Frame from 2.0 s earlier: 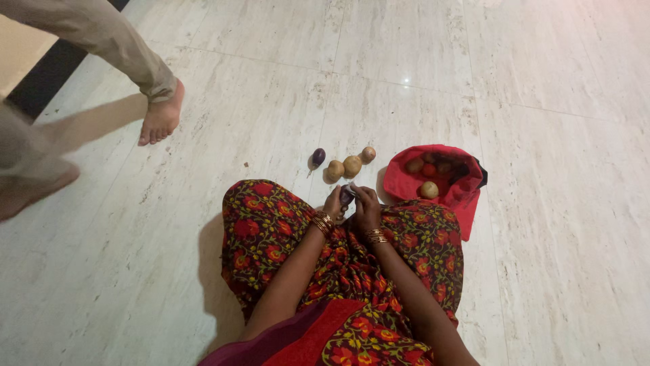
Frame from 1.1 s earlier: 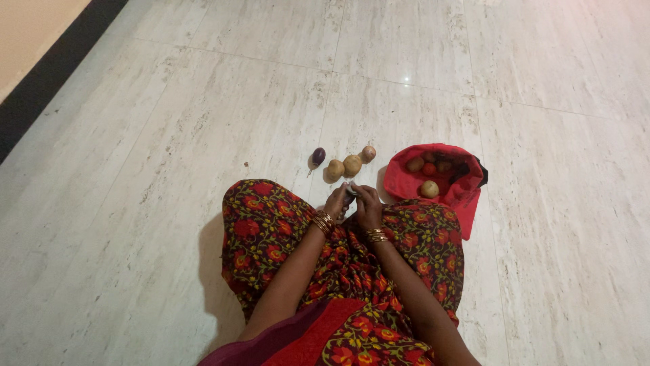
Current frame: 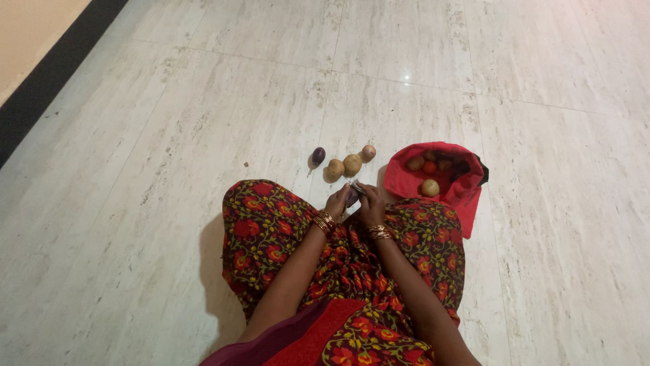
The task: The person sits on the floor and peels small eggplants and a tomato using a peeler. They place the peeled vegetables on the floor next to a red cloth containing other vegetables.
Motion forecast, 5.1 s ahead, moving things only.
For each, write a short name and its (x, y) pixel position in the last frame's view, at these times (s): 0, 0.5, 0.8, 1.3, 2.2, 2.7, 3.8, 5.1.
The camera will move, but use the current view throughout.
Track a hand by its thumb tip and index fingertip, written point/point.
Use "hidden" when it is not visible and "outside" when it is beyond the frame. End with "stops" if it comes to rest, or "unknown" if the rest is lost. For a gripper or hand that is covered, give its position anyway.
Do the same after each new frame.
small dark purple eggplant: (351, 196) (334, 187) (346, 199) (336, 188) (338, 186) (349, 197) (346, 195) (339, 187)
small grey-white peeler: (357, 188) (333, 194) (347, 188) (334, 193) (336, 192) (356, 188) (350, 187) (337, 192)
left hand: (348, 182)/(356, 190) (320, 178)/(334, 180) (340, 181)/(350, 189) (322, 176)/(338, 179) (327, 177)/(341, 179) (343, 182)/(354, 184) (338, 180)/(350, 192) (326, 176)/(341, 178)
right hand: (362, 194)/(358, 182) (335, 214)/(334, 198) (356, 199)/(352, 187) (332, 221)/(335, 198) (341, 207)/(335, 194) (362, 196)/(358, 184) (358, 197)/(355, 184) (341, 211)/(337, 194)

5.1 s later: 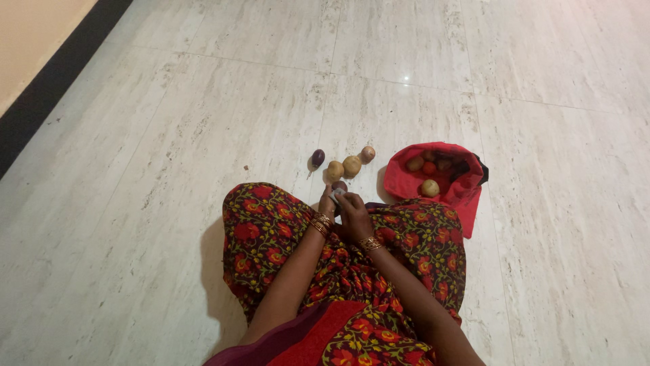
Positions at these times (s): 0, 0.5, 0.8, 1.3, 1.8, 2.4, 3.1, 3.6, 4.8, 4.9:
small grey-white peeler: (337, 194) (355, 190) (335, 196) (351, 190) (334, 195) (356, 182) (349, 184) (330, 192) (342, 185) (349, 186)
left hand: (326, 178)/(341, 180) (341, 183)/(353, 194) (324, 176)/(340, 181) (339, 181)/(350, 195) (319, 176)/(335, 175) (343, 179)/(352, 182) (339, 182)/(350, 184) (321, 171)/(332, 180) (335, 181)/(343, 192) (341, 180)/(343, 197)
right hand: (341, 213)/(337, 196) (361, 199)/(357, 185) (341, 212)/(334, 198) (359, 198)/(355, 186) (340, 212)/(333, 198) (360, 192)/(356, 179) (356, 194)/(353, 181) (338, 207)/(331, 193) (350, 200)/(346, 185) (356, 196)/(353, 184)

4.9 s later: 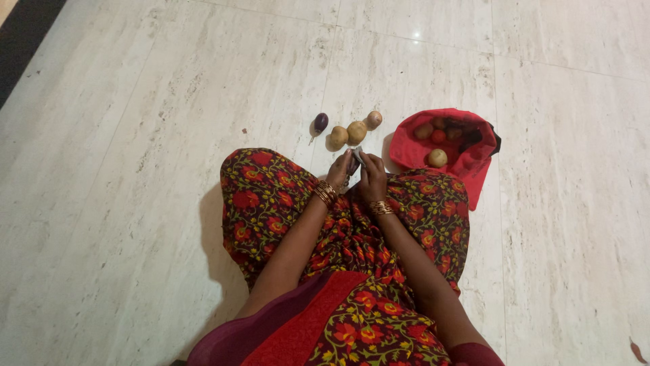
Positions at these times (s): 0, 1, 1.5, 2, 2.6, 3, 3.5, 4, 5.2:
small dark purple eggplant: (353, 163) (356, 167) (338, 158) (355, 167) (342, 156) (353, 166) (340, 156) (356, 165) (334, 154)
small grey-white peeler: (357, 155) (361, 157) (339, 163) (359, 156) (340, 162) (356, 158) (341, 165) (361, 157) (339, 166)
left hand: (349, 148)/(350, 166) (351, 154)/(353, 161) (328, 141)/(339, 155) (351, 153)/(356, 163) (329, 144)/(341, 149) (350, 151)/(355, 165) (330, 143)/(343, 151) (352, 153)/(356, 163) (325, 143)/(339, 146)
right hand: (364, 166)/(362, 152) (368, 167)/(364, 153) (347, 180)/(339, 164) (366, 165)/(362, 153) (350, 177)/(341, 163) (363, 167)/(360, 154) (346, 181)/(340, 164) (365, 169)/(365, 154) (341, 188)/(340, 168)

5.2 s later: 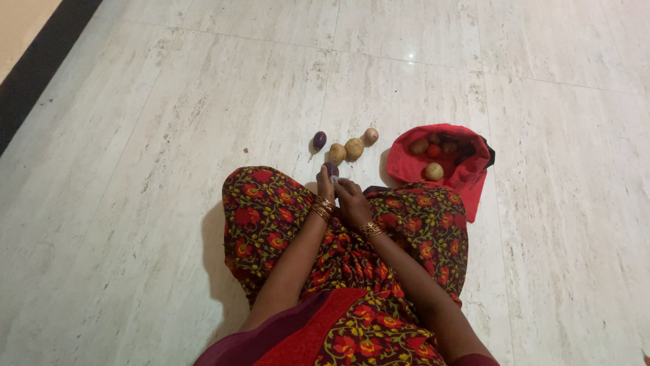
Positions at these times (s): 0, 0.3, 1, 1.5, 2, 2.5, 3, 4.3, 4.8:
small dark purple eggplant: (330, 170) (341, 169) (344, 171) (348, 181) (333, 173) (354, 182) (331, 173) (349, 187) (330, 177)
small grey-white peeler: (334, 181) (342, 176) (345, 172) (350, 169) (338, 174) (357, 168) (335, 178) (351, 173) (329, 181)
left hand: (321, 160)/(335, 162) (333, 162)/(342, 163) (335, 165)/(347, 169) (342, 170)/(349, 169) (325, 166)/(339, 166) (348, 171)/(353, 168) (318, 168)/(335, 167) (342, 177)/(349, 181) (319, 172)/(334, 174)
right hand: (337, 202)/(335, 183) (348, 190)/(343, 175) (351, 188)/(343, 173) (359, 183)/(353, 169) (341, 189)/(336, 176) (365, 180)/(359, 167) (341, 195)/(334, 181) (360, 183)/(353, 169) (331, 202)/(328, 184)

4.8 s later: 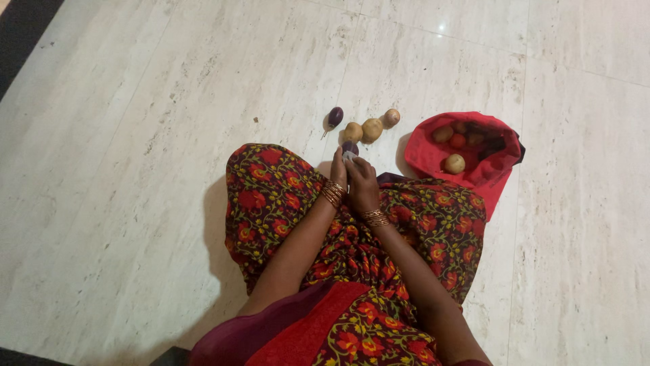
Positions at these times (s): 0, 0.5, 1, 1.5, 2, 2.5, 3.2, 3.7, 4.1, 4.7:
small dark purple eggplant: (349, 150) (370, 161) (360, 161) (340, 123) (321, 118) (327, 123) hidden hidden hidden hidden
small grey-white peeler: (348, 158) (377, 149) (363, 151) (412, 158) (401, 164) (393, 163) (391, 160) (386, 161) (386, 160) (381, 162)
left hand: (338, 144)/(354, 147) (362, 152)/(371, 161) (351, 146)/(364, 153) (343, 120)/(336, 116) (326, 123)/(313, 109) (332, 133)/(317, 116) (356, 121)/(344, 105) (346, 126)/(342, 118) (339, 116)/(337, 109) (349, 101)/(339, 93)
right hand: (348, 180)/(348, 161) (383, 164)/(380, 146) (368, 171)/(365, 154) (421, 166)/(415, 155) (409, 172)/(405, 161) (403, 172)/(398, 162) (400, 171)/(395, 160) (395, 170)/(391, 159) (394, 169)/(388, 158) (390, 169)/(384, 162)

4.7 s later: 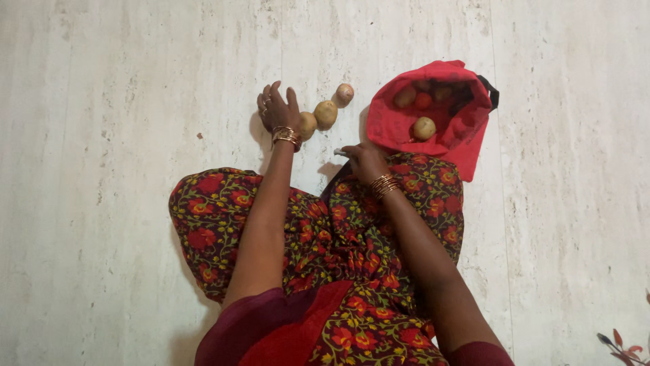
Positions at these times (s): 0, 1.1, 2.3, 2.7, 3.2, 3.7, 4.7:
small grey-white peeler: (340, 153) (337, 164) hidden (356, 125) (349, 137) (325, 155) (330, 145)
small streaked purple eggplant: hidden hidden (352, 115) (331, 126) (341, 137) (332, 135) (334, 148)
left hand: (291, 91)/(279, 84) (452, 95)/(449, 91) (320, 95)/(355, 99) (310, 125)/(324, 117) (338, 150)/(341, 125) (324, 142)/(329, 127) (327, 137)/(337, 147)
right hand: (352, 158)/(344, 151) (347, 166)/(339, 164) (352, 144)/(349, 140) (364, 140)/(362, 124) (359, 150)/(355, 128) (338, 166)/(327, 151) (344, 162)/(333, 140)

